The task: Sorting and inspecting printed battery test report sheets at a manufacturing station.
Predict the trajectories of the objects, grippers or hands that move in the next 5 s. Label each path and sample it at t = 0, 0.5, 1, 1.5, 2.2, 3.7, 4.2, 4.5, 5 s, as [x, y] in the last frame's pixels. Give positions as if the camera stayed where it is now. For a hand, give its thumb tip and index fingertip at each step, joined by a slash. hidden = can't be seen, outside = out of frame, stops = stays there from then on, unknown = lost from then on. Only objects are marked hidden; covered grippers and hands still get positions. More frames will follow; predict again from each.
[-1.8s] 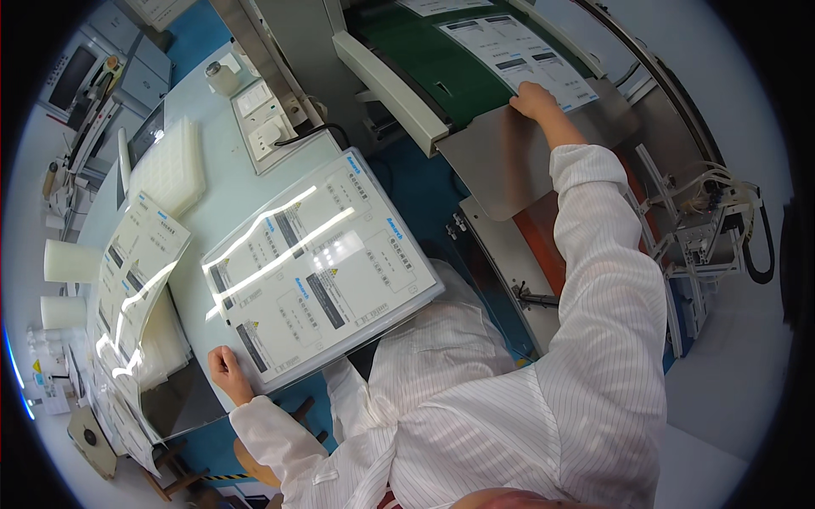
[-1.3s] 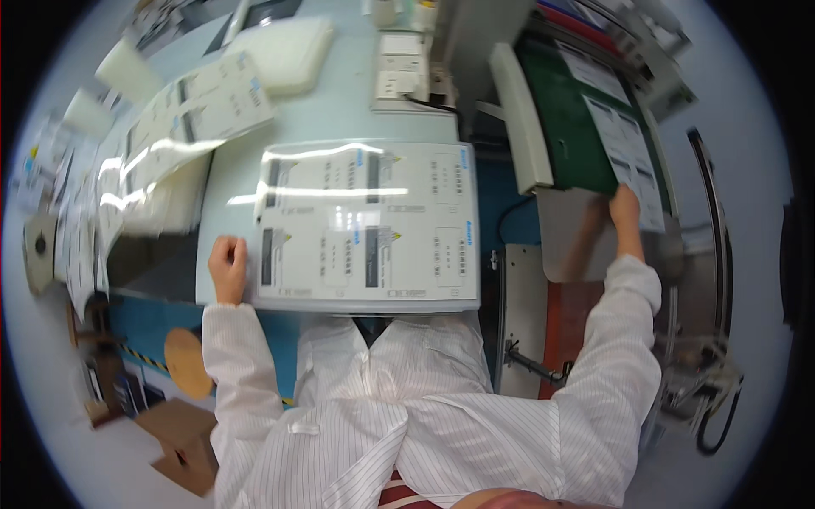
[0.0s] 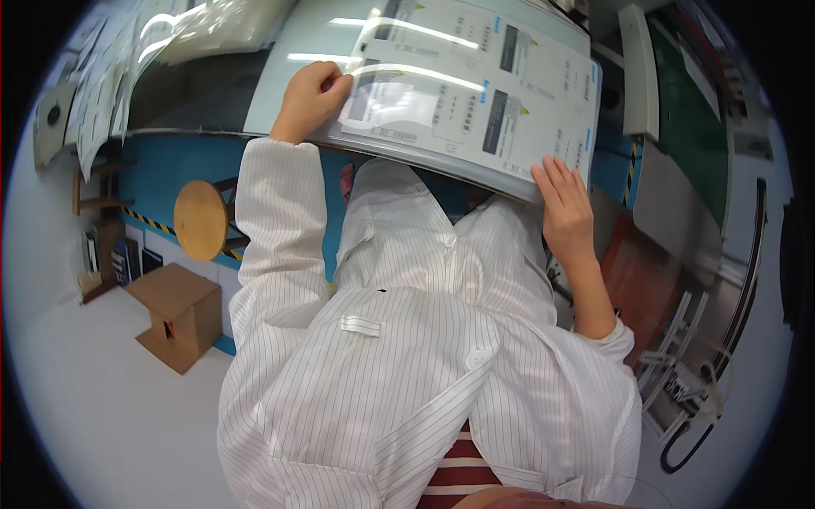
printed label sheet: [166, 32] [166, 32] [166, 32] [166, 32] [166, 32] [189, 4] [115, 145] [147, 140] [208, 150]
craft knife: hidden hidden hidden hidden hidden [442, 115] [175, 88] [211, 114] [241, 145]
left hand: [350, 79]/[337, 86] [343, 75]/[328, 76] [337, 67]/[326, 71] [334, 69]/[325, 73] [335, 75]/[327, 80] [125, 82]/[136, 76] [159, 159]/[164, 141] [218, 210]/[240, 193] [175, 124]/[195, 126]
right hand: [558, 195]/[541, 167] [521, 236]/[514, 222] [485, 195]/[481, 179] [467, 161]/[469, 155] [491, 153]/[500, 143] [466, 119]/[450, 118] [183, 89]/[182, 86] [210, 116]/[215, 120] [251, 150]/[250, 156]

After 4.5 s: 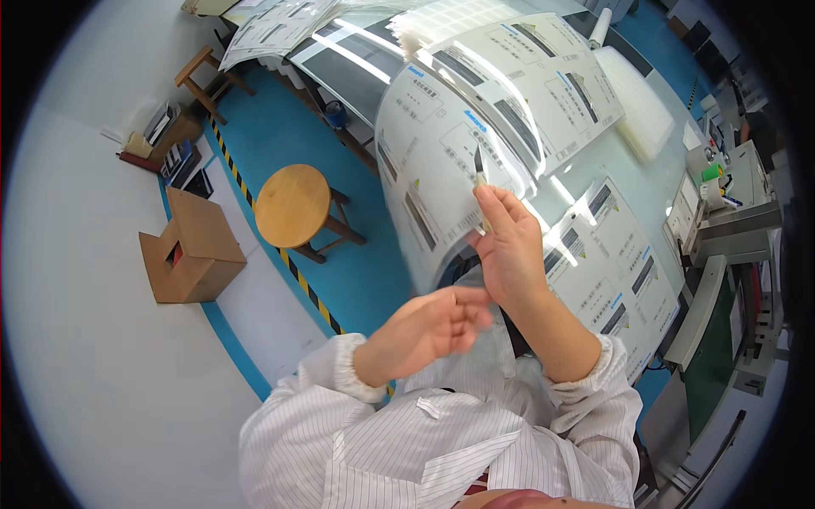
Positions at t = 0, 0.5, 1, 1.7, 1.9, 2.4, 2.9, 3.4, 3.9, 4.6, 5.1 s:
printed label sheet: [446, 159] [448, 207] [418, 216] [427, 218] [423, 215] [423, 214] [417, 209] [380, 193] [418, 192] [466, 248] [509, 284]
craft knife: [480, 185] [485, 235] [503, 245] [403, 118] [404, 114] [396, 112] [500, 227] [520, 328] hidden hidden hidden
left hand: [438, 275]/[460, 275] [384, 126]/[392, 142] [364, 142]/[364, 147] [367, 138]/[370, 139] [366, 136]/[370, 136] [367, 133]/[371, 131] [357, 125]/[361, 122] [314, 114]/[320, 107] [383, 89]/[392, 82] [457, 103]/[464, 101] [477, 103]/[485, 103]
right hand: [484, 189]/[474, 190] [494, 251]/[483, 249] [503, 268]/[499, 269] [412, 126]/[426, 133] [408, 122]/[423, 129] [407, 124]/[417, 128] [508, 234]/[519, 238] [527, 335]/[529, 344] [563, 348]/[561, 353] [549, 353]/[542, 348] [612, 389]/[593, 386]

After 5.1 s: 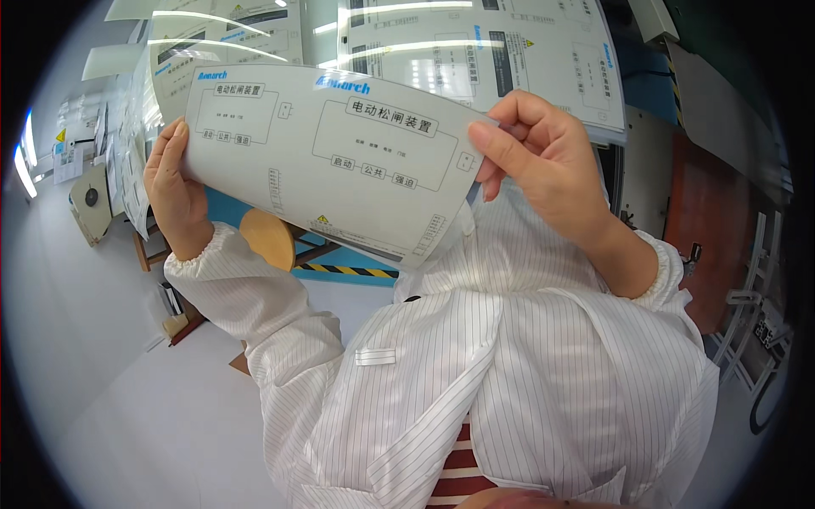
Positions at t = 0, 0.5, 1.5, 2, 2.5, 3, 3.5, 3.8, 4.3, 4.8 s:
printed label sheet: [331, 153] [331, 163] [361, 166] [311, 152] [252, 173] [165, 232] [80, 241] [146, 176] stops
printed label sheet: [223, 36] [223, 36] [223, 36] [223, 36] [223, 36] [223, 36] [223, 36] [223, 36] [186, 115] [196, 18]
left hand: [174, 131]/[184, 117] [181, 119]/[193, 107] [213, 95]/[225, 87] [204, 117]/[212, 101] [300, 250]/[319, 216] [238, 307]/[227, 297] [125, 232]/[117, 235] [158, 178]/[160, 171] [223, 140]/[249, 131] [153, 75]/[155, 76]
right hand: [480, 124]/[470, 142] [480, 129]/[454, 156] [462, 122]/[451, 158] [425, 171]/[395, 140] [259, 192]/[225, 181] [154, 207]/[143, 189] [234, 65]/[224, 50] [418, 87]/[412, 74] [416, 91]/[405, 80] [415, 69]/[393, 76]

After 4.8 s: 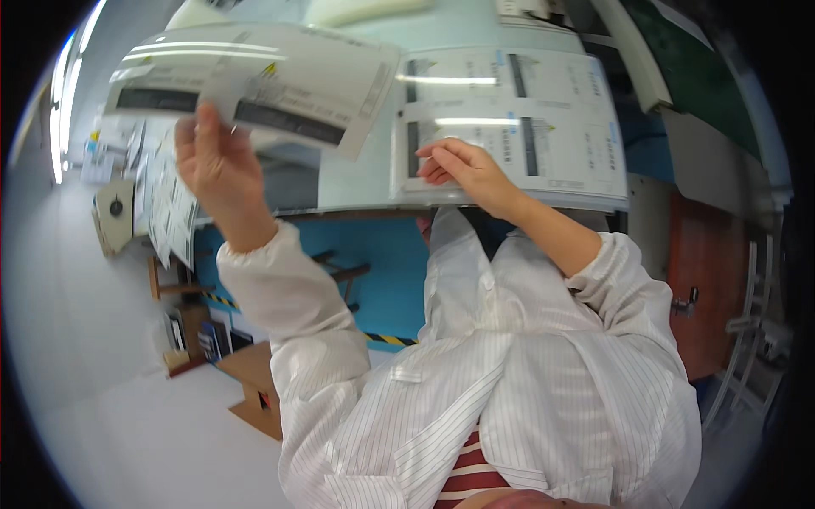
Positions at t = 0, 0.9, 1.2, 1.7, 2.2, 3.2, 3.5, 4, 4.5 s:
printed label sheet: [255, 83] [544, 129] [537, 132] [513, 127] [505, 126] stops
left hand: [200, 120]/[201, 121] [391, 102]/[387, 110] [394, 102]/[385, 109] [400, 109]/[383, 109] [407, 110]/[386, 103] [384, 111]/[386, 102] [380, 115]/[380, 107] stops
right hand: [444, 149]/[423, 154] [613, 188]/[611, 181] [619, 197]/[623, 186] [623, 203]/[628, 187] [628, 205]/[637, 185] [595, 165]/[618, 142] [589, 168]/[618, 144] [590, 200]/[623, 166] [594, 205]/[615, 178]

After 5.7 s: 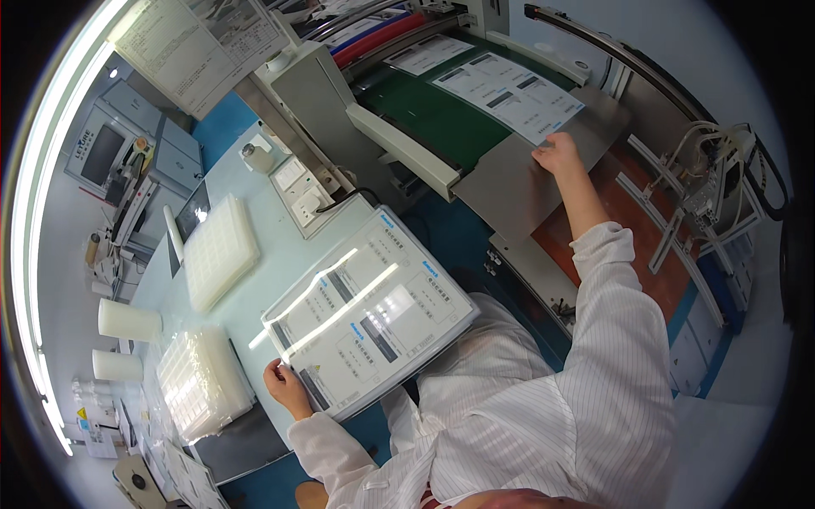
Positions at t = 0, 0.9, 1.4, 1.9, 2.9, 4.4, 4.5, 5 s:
printed label sheet: [509, 95] [496, 93] [402, 84] [366, 310] stops
left hand: [280, 367]/[278, 361] [284, 369]/[281, 363] [283, 357]/[289, 350] [292, 362]/[293, 358] [295, 353]/[285, 358] [282, 366]/[272, 359] stops
right hand: [546, 132]/[543, 136] [538, 106]/[538, 109] [486, 142]/[441, 104] [453, 297]/[456, 293] [466, 293]/[470, 273] [532, 193]/[527, 187] [544, 177]/[537, 174] [585, 157]/[588, 162]

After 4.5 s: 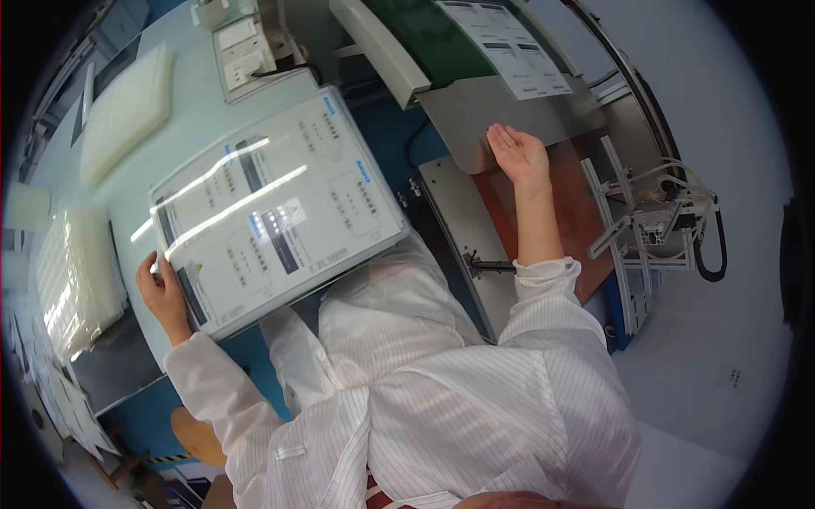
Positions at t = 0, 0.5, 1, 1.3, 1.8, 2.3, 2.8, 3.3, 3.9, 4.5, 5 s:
printed label sheet: [509, 48] [509, 48] [513, 67] [537, 26] [227, 245] [243, 239] [259, 217] [277, 201] [276, 212] stops
left hand: [163, 260]/[154, 252] [163, 260]/[157, 253] [164, 261]/[159, 253] [169, 262]/[158, 248] [138, 266]/[164, 257] [181, 242]/[176, 252] [176, 247]/[165, 252] [175, 249]/[158, 248] [171, 249]/[157, 248] [169, 251]/[157, 249] [167, 256]/[155, 253]
right hand: [514, 127]/[505, 121] [555, 131]/[553, 136] [563, 108]/[561, 106] [550, 30]/[542, 16] [425, 175]/[394, 134] [403, 205]/[403, 204] [400, 212]/[405, 197] [413, 197]/[418, 178] [398, 222]/[408, 231] [402, 220]/[405, 232] [513, 140]/[512, 138]

